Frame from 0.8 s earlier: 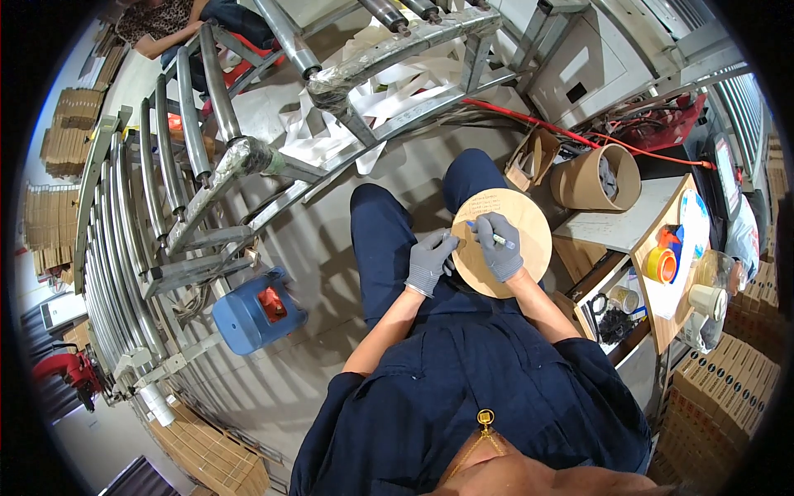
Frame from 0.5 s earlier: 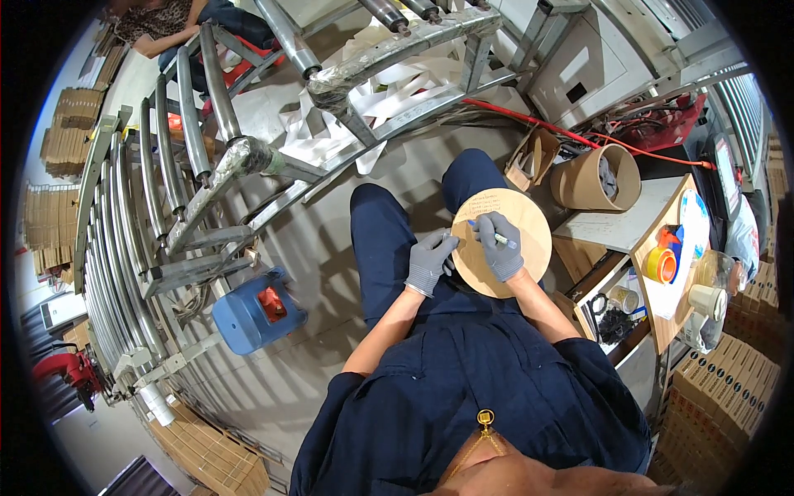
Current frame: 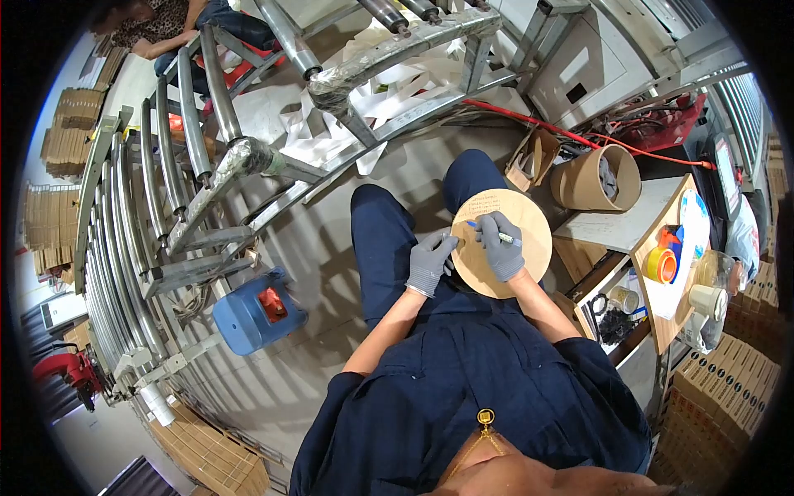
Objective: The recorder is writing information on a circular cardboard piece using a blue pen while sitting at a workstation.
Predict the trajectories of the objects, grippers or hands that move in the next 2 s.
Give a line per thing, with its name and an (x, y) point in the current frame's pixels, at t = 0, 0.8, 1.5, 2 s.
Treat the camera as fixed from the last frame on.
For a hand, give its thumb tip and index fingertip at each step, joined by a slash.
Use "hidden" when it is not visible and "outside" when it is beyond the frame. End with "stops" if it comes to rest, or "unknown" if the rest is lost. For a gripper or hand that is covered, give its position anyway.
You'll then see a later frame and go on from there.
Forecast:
left hand: (456, 238)/(455, 233) (452, 245)/(454, 228) (460, 243)/(463, 231) (466, 238)/(459, 214)

